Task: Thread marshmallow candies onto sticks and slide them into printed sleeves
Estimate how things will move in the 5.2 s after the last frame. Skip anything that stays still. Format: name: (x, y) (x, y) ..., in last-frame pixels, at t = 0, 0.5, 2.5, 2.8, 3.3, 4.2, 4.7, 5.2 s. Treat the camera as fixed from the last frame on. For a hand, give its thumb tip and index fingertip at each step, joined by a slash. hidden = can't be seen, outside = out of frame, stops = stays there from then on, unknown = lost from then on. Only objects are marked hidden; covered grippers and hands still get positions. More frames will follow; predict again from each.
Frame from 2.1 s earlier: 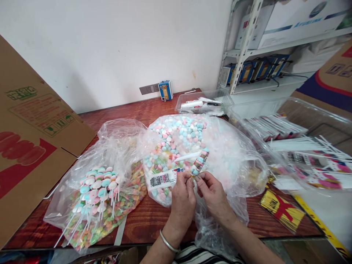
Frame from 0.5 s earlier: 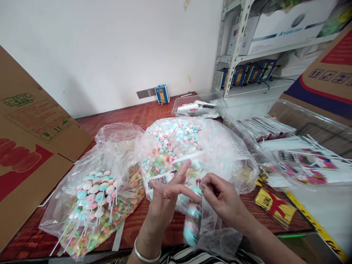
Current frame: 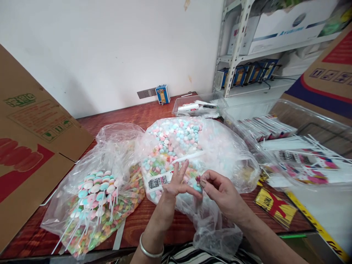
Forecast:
wrapped marshmallow skewer: (198, 192) (137, 185) hidden hidden hidden hidden hidden hidden
left hand: (167, 185)/(201, 190) (140, 199)/(141, 191) (177, 201)/(187, 195) (162, 176)/(164, 171) (168, 175)/(168, 179) (164, 175)/(164, 180) (161, 175)/(161, 178) (165, 178)/(166, 179)
right hand: (199, 182)/(204, 188) (171, 203)/(167, 202) (174, 167)/(172, 167) (171, 175)/(171, 172) (177, 172)/(183, 184) (177, 178)/(183, 185) (173, 186)/(172, 180) (171, 190)/(171, 190)

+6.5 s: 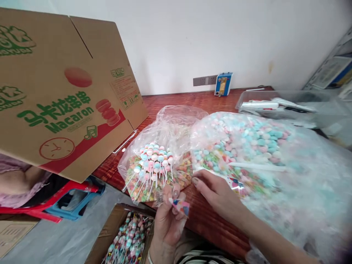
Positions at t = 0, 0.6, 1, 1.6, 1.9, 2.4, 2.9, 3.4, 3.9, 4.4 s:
printed clear candy sleeve: (174, 202) (170, 191) (208, 183) (220, 188) (220, 187) (219, 186) (219, 186) (229, 173) (228, 172) (231, 170)
pastel marshmallow skewer: hidden (204, 171) (258, 206) (272, 214) (271, 216) (269, 211) (271, 211) (258, 206) (248, 196) (249, 195)
left hand: (170, 197)/(169, 199) (166, 186)/(166, 189) (209, 180)/(204, 183) (224, 187)/(218, 188) (223, 185)/(217, 186) (224, 185)/(216, 184) (231, 184)/(223, 185) (243, 175)/(238, 175) (236, 172)/(239, 177) (239, 172)/(246, 179)
right hand: (196, 179)/(194, 182) (232, 196)/(220, 189) (330, 260)/(306, 231) (336, 255)/(302, 235) (337, 258)/(304, 240) (334, 260)/(307, 236) outside/(314, 236) (297, 245)/(280, 236) (277, 237)/(268, 227) (273, 222)/(263, 235)

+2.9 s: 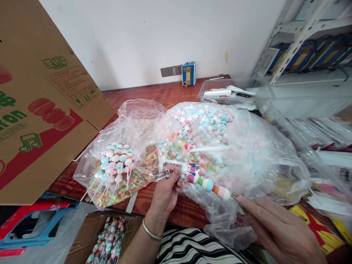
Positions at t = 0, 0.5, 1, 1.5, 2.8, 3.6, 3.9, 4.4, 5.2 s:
printed clear candy sleeve: (172, 174) (178, 161) (182, 159) stops
pastel marshmallow skewer: (209, 186) (202, 183) (197, 177) stops
left hand: (180, 170)/(176, 172) (188, 160)/(187, 161) (188, 158)/(191, 162) (190, 158)/(195, 163) (194, 154)/(194, 156) (189, 156)/(195, 163) (184, 152)/(187, 152) (190, 152)/(192, 156) (191, 153)/(193, 156)
right hand: (248, 213)/(231, 198) (227, 207)/(219, 202) (215, 204)/(211, 198) (213, 194)/(209, 205) (210, 192)/(207, 202) (211, 198)/(206, 199) (212, 192)/(209, 199) (215, 192)/(212, 202) (212, 192)/(213, 203)

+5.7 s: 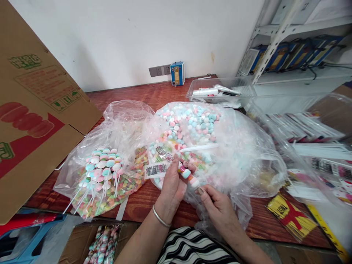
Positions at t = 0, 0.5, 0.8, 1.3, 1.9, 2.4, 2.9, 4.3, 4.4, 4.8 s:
printed clear candy sleeve: (173, 161) (176, 157) (177, 160) (181, 157) (183, 165) (178, 163) (180, 162) (183, 169) (185, 164) (185, 159)
pastel marshmallow skewer: (186, 173) (190, 173) (189, 174) (192, 172) (188, 173) (180, 166) (181, 165) (183, 169) (185, 164) (185, 159)
left hand: (178, 154)/(182, 161) (179, 156)/(184, 161) (179, 157)/(187, 161) (175, 150)/(180, 150) (184, 153)/(187, 152) (176, 151)/(178, 152) (178, 154)/(183, 158) (184, 153)/(184, 157) (192, 158)/(192, 162) (198, 166)/(200, 165)
right hand: (199, 191)/(199, 199) (205, 189)/(202, 195) (203, 196)/(199, 197) (205, 192)/(203, 198) (200, 189)/(198, 197) (199, 187)/(195, 197) (198, 191)/(196, 198) (198, 186)/(196, 197) (198, 182)/(195, 192) (200, 173)/(197, 181)

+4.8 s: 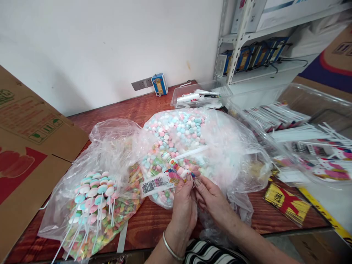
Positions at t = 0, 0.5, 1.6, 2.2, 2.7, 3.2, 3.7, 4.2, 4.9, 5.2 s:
printed clear candy sleeve: (179, 169) (184, 171) (179, 176) (147, 183) (228, 202) (188, 160) (192, 183) (213, 170) (191, 160) (194, 163)
pastel marshmallow skewer: (179, 169) (184, 171) (179, 176) (148, 185) (229, 204) (189, 162) (192, 183) (211, 170) (191, 161) (194, 165)
gold twist tie: hidden hidden hidden hidden hidden (237, 189) (238, 209) (197, 178) (195, 181) (194, 182)
clear plastic bag of pastel marshmallows: (198, 152) (198, 152) (198, 152) (198, 152) (191, 154) (195, 152) stops
left hand: (192, 174)/(194, 171) (193, 179)/(194, 176) (193, 192)/(194, 184) (172, 203)/(169, 202) (244, 236)/(243, 239) (201, 176)/(200, 179) (197, 186)/(198, 189) (192, 185)/(197, 180) (194, 181)/(190, 184) (195, 181)/(195, 180)
right hand: (195, 180)/(194, 188) (199, 177)/(200, 188) (193, 191)/(195, 199) (229, 210)/(240, 230) (209, 159)/(200, 163) (247, 203)/(244, 206) (246, 217)/(248, 227) (202, 189)/(202, 194) (204, 184)/(202, 182) (200, 185)/(197, 177)

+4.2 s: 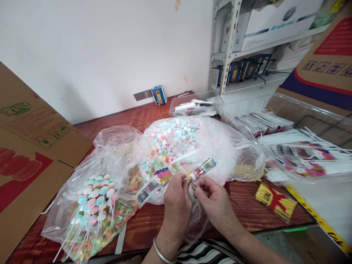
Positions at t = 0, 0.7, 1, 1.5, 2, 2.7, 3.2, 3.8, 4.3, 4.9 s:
printed clear candy sleeve: (203, 169) (183, 160) (187, 163) (194, 161) (188, 217) (180, 170) (169, 200) outside hidden hidden
pastel marshmallow skewer: (202, 169) (183, 161) (187, 164) (193, 162) (188, 217) (181, 172) (169, 200) outside hidden hidden
gold twist tie: (190, 177) (187, 179) (186, 180) (187, 179) (186, 183) (185, 191) (170, 194) hidden hidden hidden
printed clear candy sleeve: (153, 185) (153, 185) (153, 185) (153, 185) (153, 185) (153, 185) (153, 185) (153, 185) (159, 179) (159, 171)
left hand: (185, 183)/(190, 178) (185, 178)/(183, 182) (187, 177)/(187, 178) (184, 183)/(188, 178) (175, 181)/(182, 178) (154, 201)/(182, 179) (183, 208)/(179, 175) outside (172, 192)/(174, 199) (157, 174)/(161, 168)
right hand: (194, 187)/(194, 191) (195, 181)/(193, 180) (191, 182)/(189, 175) (189, 180)/(189, 185) (189, 182)/(193, 187) (190, 191)/(192, 200) (173, 197)/(172, 200) (165, 172)/(163, 169) (163, 170)/(163, 173) (168, 166)/(168, 173)

